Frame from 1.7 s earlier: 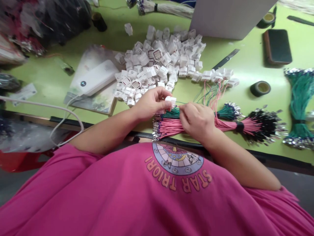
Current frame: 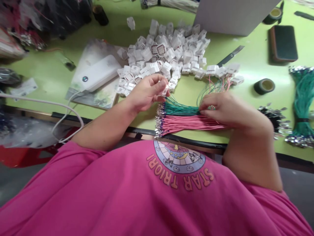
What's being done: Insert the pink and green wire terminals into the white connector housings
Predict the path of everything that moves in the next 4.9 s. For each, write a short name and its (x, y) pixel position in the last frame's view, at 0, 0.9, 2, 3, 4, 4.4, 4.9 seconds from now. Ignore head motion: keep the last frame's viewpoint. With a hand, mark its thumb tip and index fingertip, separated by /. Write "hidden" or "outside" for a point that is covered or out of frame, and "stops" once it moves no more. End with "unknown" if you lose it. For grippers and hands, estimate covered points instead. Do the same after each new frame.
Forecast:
white connector housing: (164, 89) (170, 98) (174, 98) (174, 100) (172, 95) (173, 98) (175, 97)
left hand: (173, 80)/(165, 85) (176, 89)/(176, 93) (178, 107)/(175, 96) (178, 109)/(175, 98) (175, 101)/(173, 92) (179, 103)/(175, 95) (179, 100)/(175, 94)
right hand: (206, 110)/(205, 114) (190, 101)/(183, 105) (189, 104)/(189, 110) (184, 103)/(183, 110) (183, 125)/(183, 130) (175, 128)/(173, 130) (189, 104)/(185, 106)

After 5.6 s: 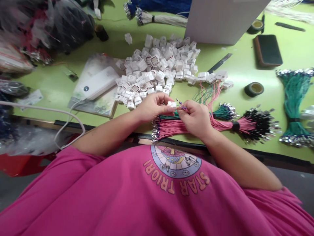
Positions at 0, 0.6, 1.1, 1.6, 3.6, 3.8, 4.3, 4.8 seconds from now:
white connector housing: (172, 105) (200, 65) hidden hidden hidden hidden hidden hidden
white connector housing: hidden hidden hidden (161, 78) (171, 100) (166, 92) (168, 96) (170, 99)
left hand: (179, 110)/(172, 104) (198, 73)/(202, 64) (165, 90)/(166, 87) (166, 87)/(163, 76) (175, 106)/(172, 99) (171, 97)/(167, 92) (172, 100)/(168, 92) (174, 107)/(169, 96)
right hand: (179, 110)/(183, 115) (179, 108)/(176, 111) (174, 107)/(172, 106) (177, 101)/(175, 101) (178, 101)/(182, 107) (182, 100)/(183, 94) (180, 101)/(180, 107) (181, 104)/(184, 110)

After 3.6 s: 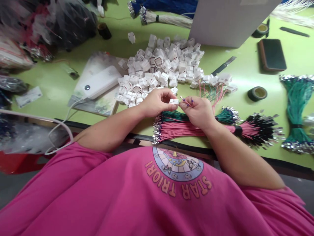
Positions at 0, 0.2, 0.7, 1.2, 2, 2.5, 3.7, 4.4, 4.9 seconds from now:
white connector housing: (174, 102) (169, 94) (170, 98) (172, 101) (176, 102) (195, 74) hidden hidden hidden
left hand: (178, 108)/(175, 101) (174, 100)/(170, 94) (175, 102)/(171, 95) (176, 110)/(172, 99) (179, 108)/(175, 100) (191, 81)/(193, 73) unknown
right hand: (181, 104)/(185, 110) (185, 103)/(186, 96) (183, 104)/(183, 110) (184, 106)/(187, 113) (183, 104)/(185, 112) (180, 104)/(177, 107) (182, 110)/(179, 109) stops

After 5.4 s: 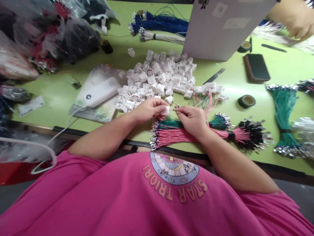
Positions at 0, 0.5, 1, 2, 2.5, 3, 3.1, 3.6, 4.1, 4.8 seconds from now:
white connector housing: (165, 110) (168, 111) (165, 108) (166, 110) (168, 113) (168, 114) (170, 112) (191, 81) hidden hidden
left hand: (169, 109)/(167, 108) (171, 112)/(169, 110) (167, 107)/(166, 105) (171, 108)/(168, 109) (174, 111)/(169, 111) (175, 115)/(170, 113) (174, 112)/(171, 110) (189, 86)/(193, 81) (172, 101)/(171, 95) (169, 114)/(167, 106)
right hand: (178, 111)/(175, 115) (175, 113)/(175, 117) (179, 114)/(177, 116) (178, 116)/(176, 119) (177, 118)/(176, 121) (175, 119)/(175, 123) (176, 115)/(175, 118) (172, 115)/(168, 115) (174, 115)/(174, 115) (178, 110)/(177, 112)

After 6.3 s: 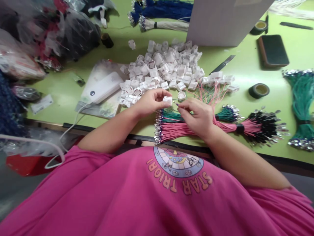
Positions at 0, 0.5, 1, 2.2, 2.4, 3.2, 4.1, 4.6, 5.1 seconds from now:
white connector housing: (182, 96) (182, 96) (182, 96) (182, 96) (182, 96) (181, 90) (184, 101) (188, 113) (184, 107)
bundle of green wires: (174, 117) (174, 117) (174, 117) (198, 117) (204, 115) (186, 116) (195, 116) stops
left hand: (173, 106)/(170, 98) (174, 108)/(171, 99) (174, 109)/(171, 100) (187, 113)/(186, 115) (191, 112)/(191, 113) (183, 93)/(183, 87) (187, 96)/(184, 99) (197, 109)/(191, 113) (187, 99)/(187, 102)
right hand: (180, 107)/(177, 110) (179, 109)/(178, 114) (181, 110)/(180, 114) (217, 81)/(221, 84) (220, 82)/(222, 82) (187, 112)/(182, 113) (197, 105)/(193, 108) (197, 100)/(199, 99) (196, 106)/(194, 110)

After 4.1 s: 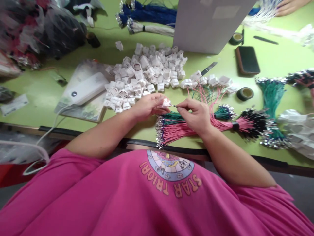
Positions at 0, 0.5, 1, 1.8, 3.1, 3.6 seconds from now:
white connector housing: (166, 104) (171, 115) (168, 109) (167, 113) (164, 107) (166, 106)
left hand: (168, 99)/(167, 102) (177, 111)/(174, 115) (169, 102)/(171, 105) (173, 118)/(168, 110) (169, 111)/(167, 103) (170, 109)/(168, 103)
right hand: (178, 108)/(175, 111) (178, 103)/(181, 102) (178, 109)/(176, 113) (174, 112)/(173, 116) (182, 124)/(177, 127) (181, 112)/(178, 115)

